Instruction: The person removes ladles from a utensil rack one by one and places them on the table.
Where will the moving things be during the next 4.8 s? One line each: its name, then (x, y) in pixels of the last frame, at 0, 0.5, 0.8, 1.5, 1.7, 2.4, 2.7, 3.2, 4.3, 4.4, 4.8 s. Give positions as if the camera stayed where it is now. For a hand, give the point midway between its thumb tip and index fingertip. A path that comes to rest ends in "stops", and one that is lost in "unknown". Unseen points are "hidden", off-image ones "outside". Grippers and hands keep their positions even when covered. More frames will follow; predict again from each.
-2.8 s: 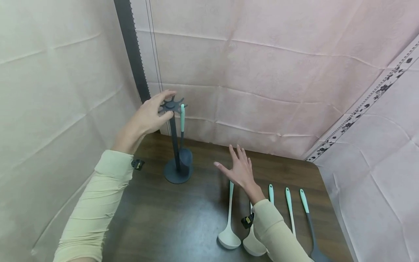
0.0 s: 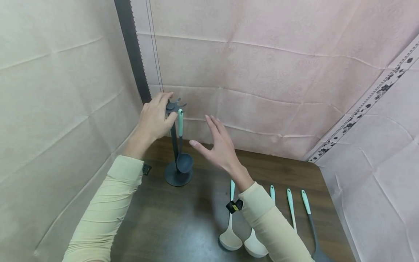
right hand: (198, 128) (188, 123) (183, 118) (180, 115) (179, 115) (177, 118) (177, 118) (176, 118) (177, 119) (178, 120) (181, 120)

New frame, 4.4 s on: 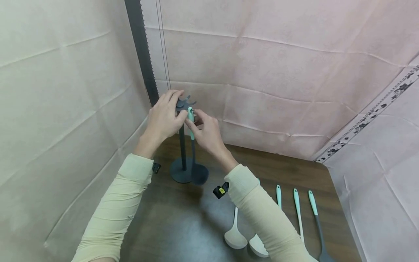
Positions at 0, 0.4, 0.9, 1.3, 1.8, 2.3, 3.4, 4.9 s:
dark gray ladle with mint handle: (194, 149) (196, 149) (199, 148) (200, 147) (203, 148) (206, 149) (213, 153) (217, 165)
right hand: (185, 117) (188, 117) (190, 117) (191, 117) (193, 117) (196, 119) (206, 123) (218, 130)

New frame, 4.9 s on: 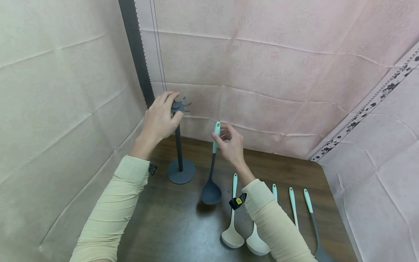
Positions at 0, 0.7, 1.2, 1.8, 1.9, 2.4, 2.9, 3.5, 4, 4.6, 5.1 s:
dark gray ladle with mint handle: (213, 164) (215, 171) (215, 175) (216, 180) (216, 180) (217, 184) (218, 187) (217, 191) (217, 194) stops
right hand: (213, 131) (216, 137) (218, 141) (220, 145) (220, 146) (221, 150) (223, 154) (222, 158) (222, 161) stops

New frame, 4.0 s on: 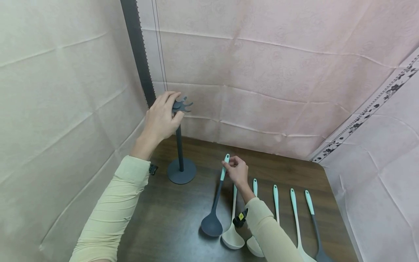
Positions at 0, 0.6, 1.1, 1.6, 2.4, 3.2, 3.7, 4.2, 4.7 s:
right hand: (223, 161) (222, 164) (222, 164) (221, 165) (221, 166) (220, 167) (221, 168) (220, 169) (218, 172)

